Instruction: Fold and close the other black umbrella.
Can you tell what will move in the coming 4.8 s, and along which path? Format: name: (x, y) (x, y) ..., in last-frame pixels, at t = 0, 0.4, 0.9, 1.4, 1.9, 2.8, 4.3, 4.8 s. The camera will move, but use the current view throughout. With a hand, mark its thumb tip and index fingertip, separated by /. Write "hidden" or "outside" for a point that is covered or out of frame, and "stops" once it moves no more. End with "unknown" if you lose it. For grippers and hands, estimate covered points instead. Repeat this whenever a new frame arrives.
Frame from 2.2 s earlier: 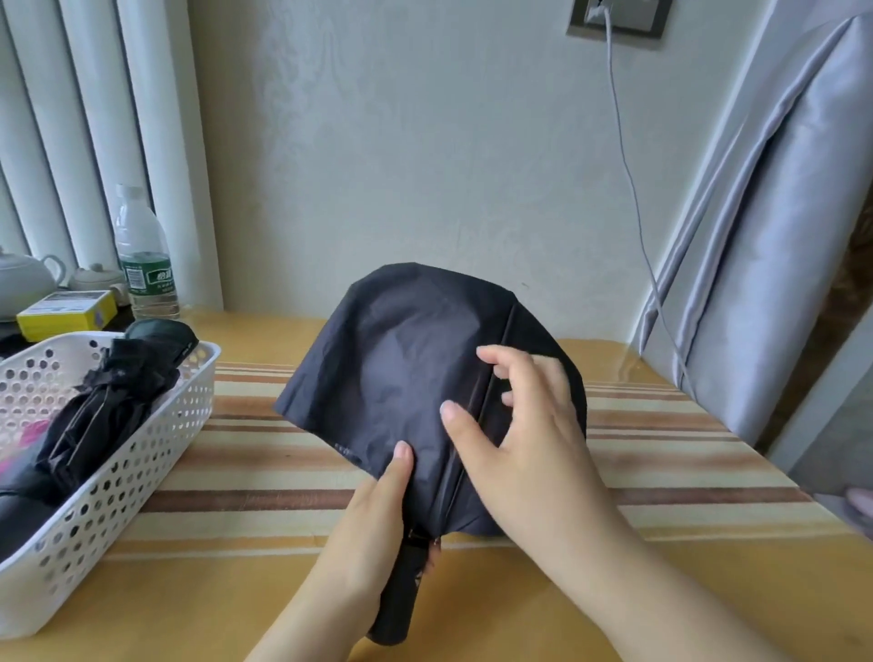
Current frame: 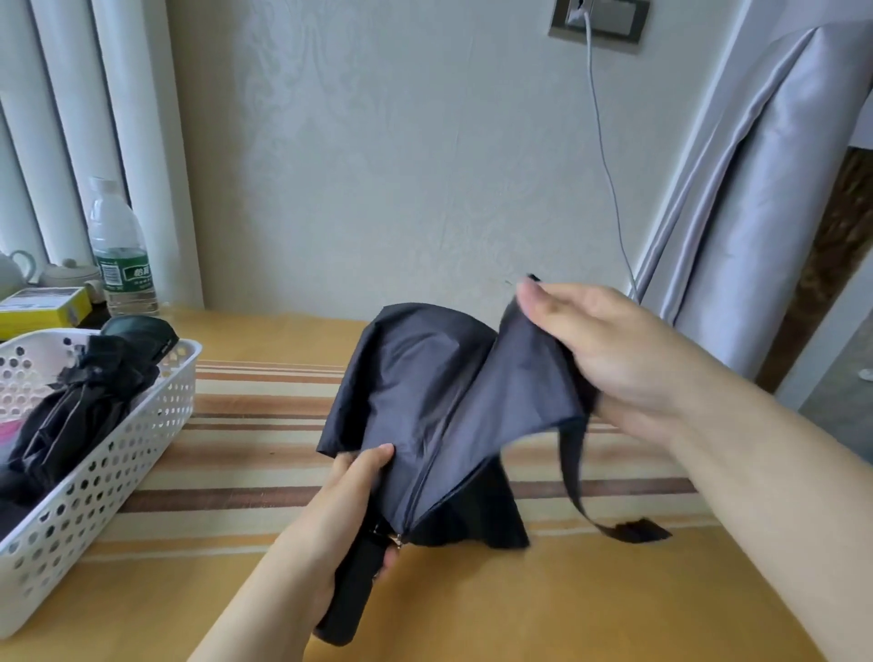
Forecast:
black folding umbrella: (434, 430) (440, 462) (458, 442) (450, 409) (444, 413) (451, 421) (426, 462) (435, 489)
left hand: (382, 456)/(383, 469) (400, 424)/(421, 458) (405, 449)/(418, 471) (425, 444)/(395, 435) (463, 475)/(447, 520) (478, 484)/(460, 488) (467, 516)/(468, 495) (468, 520)/(467, 492)
right hand: (512, 284)/(507, 340) (372, 325)/(370, 334) (478, 407)/(491, 441) (484, 317)/(491, 323) (481, 325)/(476, 321) (459, 350)/(463, 344) (516, 449)/(519, 457) (529, 464)/(551, 470)

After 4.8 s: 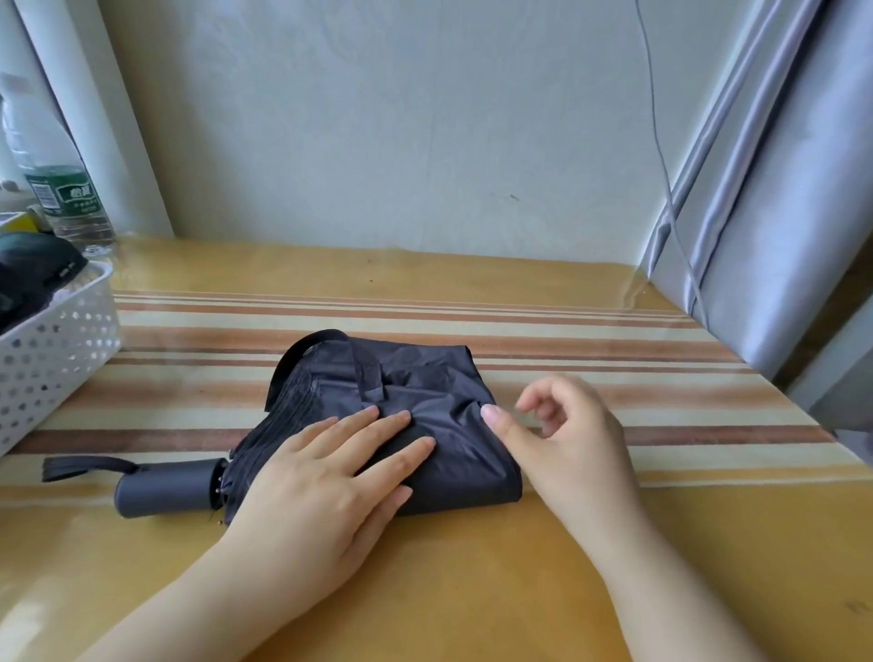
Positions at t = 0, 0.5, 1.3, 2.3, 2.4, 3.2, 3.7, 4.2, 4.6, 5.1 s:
black folding umbrella: (368, 437) (370, 434) (365, 436) (368, 431) (371, 431) (350, 431) (309, 450) (358, 466) (377, 473) (354, 478)
left hand: (401, 475)/(415, 440) (398, 472)/(416, 430) (401, 481)/(408, 425) (402, 470)/(408, 431) (397, 486)/(407, 435) (339, 381)/(329, 349) (252, 441)/(223, 500) (366, 512)/(344, 492) (356, 523)/(347, 473) (310, 578)/(317, 490)
right hand: (488, 409)/(516, 418) (477, 386)/(470, 401) (530, 353)/(521, 383) (472, 325)/(469, 354) (458, 331)/(466, 356) (403, 454)/(396, 379) (332, 485)/(344, 396) (345, 530)/(355, 430) (398, 537)/(403, 441) (412, 505)/(428, 484)

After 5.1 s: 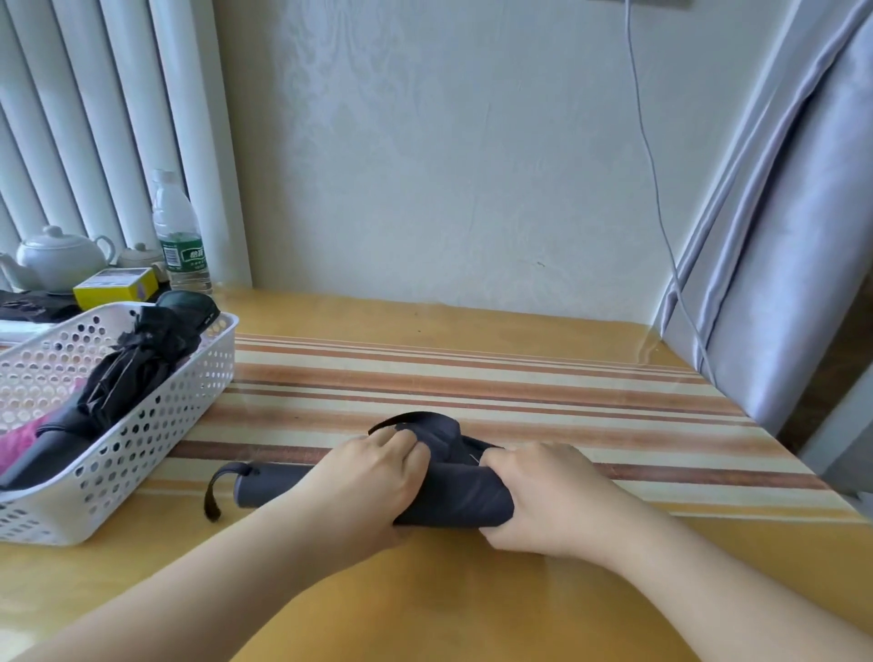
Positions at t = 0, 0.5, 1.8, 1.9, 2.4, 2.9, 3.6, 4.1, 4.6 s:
black folding umbrella: (434, 485) (437, 439) (426, 490) (420, 501) (417, 501) (421, 548) (418, 550) (415, 554) (364, 471)
left hand: (400, 559)/(407, 493) (368, 442)/(401, 401) (381, 529)/(425, 440) (422, 523)/(442, 439) (392, 543)/(443, 435) (421, 575)/(466, 470) (403, 587)/(445, 481) (404, 584)/(423, 545) (368, 493)/(380, 482)
right hand: (477, 507)/(490, 492) (475, 470)/(489, 440) (509, 491)/(508, 475) (524, 515)/(508, 486) (502, 516)/(485, 471) (497, 610)/(506, 552) (469, 579)/(479, 553) (498, 499)/(474, 501) (415, 480)/(413, 502)

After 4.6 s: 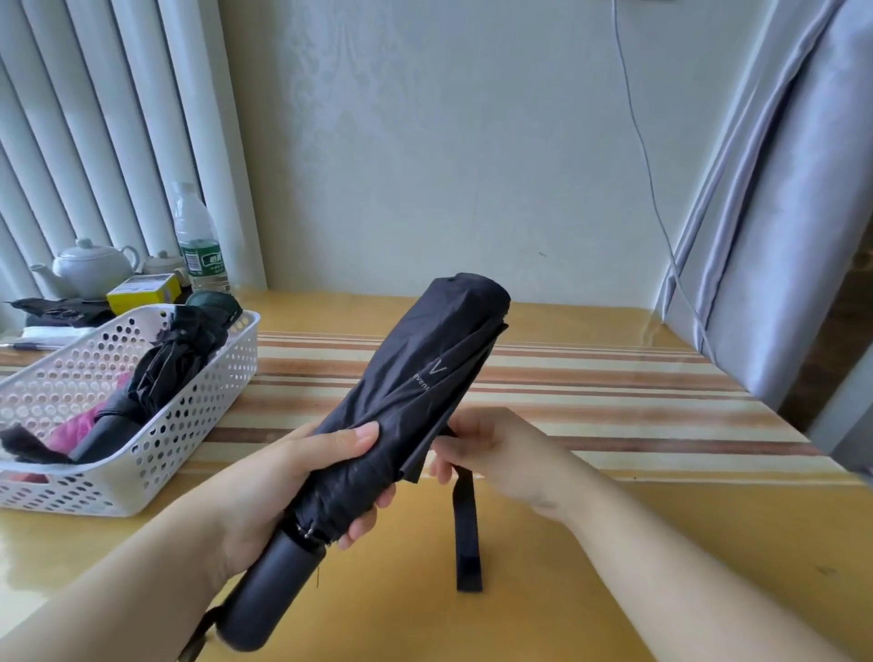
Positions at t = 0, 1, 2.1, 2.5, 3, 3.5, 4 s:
black folding umbrella: (382, 437) (403, 481) (404, 470) (384, 495) (352, 482) (80, 307) (102, 347)
left hand: (387, 446)/(397, 448) (398, 516)/(401, 452) (349, 449)/(402, 413) (361, 527)/(394, 431) (363, 502)/(382, 410) (90, 338)/(74, 328) (86, 383)/(63, 374)
right hand: (428, 446)/(426, 465) (440, 476)/(413, 443) (420, 422)/(429, 427) (381, 447)/(428, 496) (366, 450)/(392, 472) (249, 304)/(260, 262) (289, 384)/(276, 371)

